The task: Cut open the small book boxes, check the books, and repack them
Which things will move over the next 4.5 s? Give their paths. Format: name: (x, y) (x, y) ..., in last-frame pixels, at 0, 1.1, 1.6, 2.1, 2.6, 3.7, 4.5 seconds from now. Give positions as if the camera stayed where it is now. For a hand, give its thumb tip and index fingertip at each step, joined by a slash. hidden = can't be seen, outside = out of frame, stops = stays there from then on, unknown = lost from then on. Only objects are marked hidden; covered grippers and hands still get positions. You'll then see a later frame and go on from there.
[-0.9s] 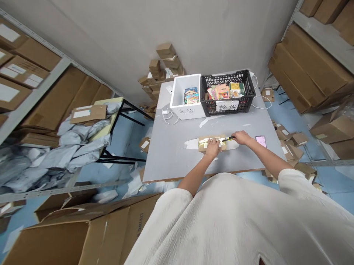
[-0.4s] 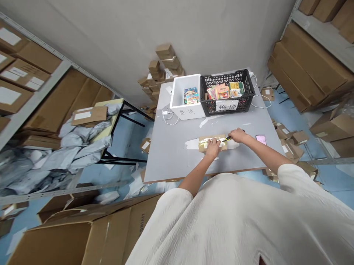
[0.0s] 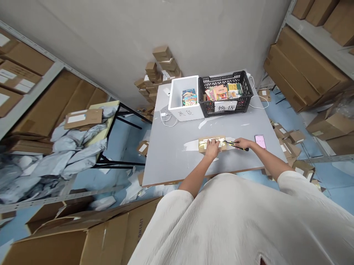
black and yellow utility knife: (236, 145) (234, 145) (233, 143) (234, 142) (233, 141) (223, 137) hidden
left hand: (220, 150)/(219, 143) (216, 143)/(219, 136) (216, 144)/(219, 136) (216, 145)/(219, 136) (215, 145)/(219, 137) (209, 148)/(209, 145) (212, 153)/(218, 140)
right hand: (231, 147)/(236, 148) (234, 147)/(232, 143) (234, 145)/(231, 141) (236, 144)/(233, 140) (236, 143)/(233, 139) (222, 140)/(223, 139) unknown

